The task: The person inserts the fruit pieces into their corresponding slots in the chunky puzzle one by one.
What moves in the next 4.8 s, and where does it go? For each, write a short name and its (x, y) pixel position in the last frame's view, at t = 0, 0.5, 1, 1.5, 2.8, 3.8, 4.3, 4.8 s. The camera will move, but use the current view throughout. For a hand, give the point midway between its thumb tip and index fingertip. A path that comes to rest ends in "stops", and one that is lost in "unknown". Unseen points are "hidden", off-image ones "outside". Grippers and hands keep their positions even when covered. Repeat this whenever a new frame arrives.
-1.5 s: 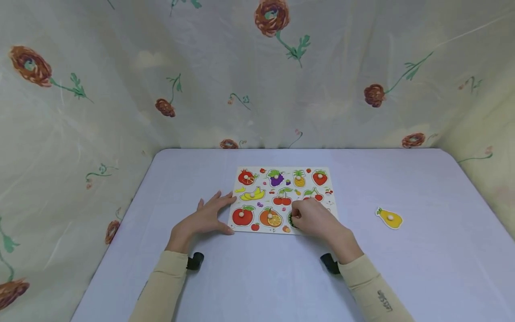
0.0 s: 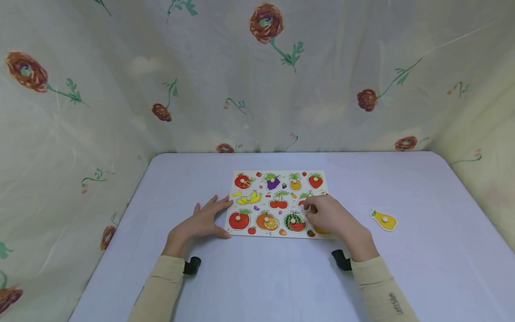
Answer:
yellow pear puzzle piece: (385, 220) (385, 220) (385, 220) hidden (386, 221) (379, 219) (369, 217) (356, 218)
right hand: (312, 210) (321, 206) (340, 201) (358, 199) (385, 215) (379, 215) (367, 213) (355, 213)

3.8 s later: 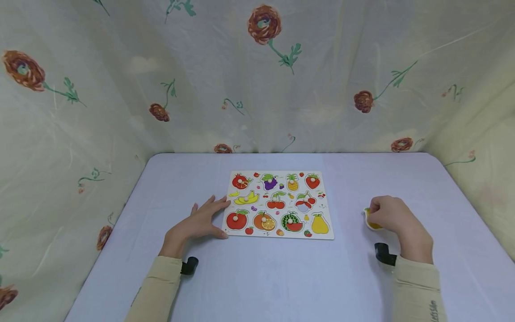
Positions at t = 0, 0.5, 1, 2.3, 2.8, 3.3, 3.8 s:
yellow pear puzzle piece: (375, 219) (365, 217) (353, 218) (329, 221) (323, 221) stops
right hand: (375, 215) (364, 213) (351, 214) (330, 216) (324, 217) stops

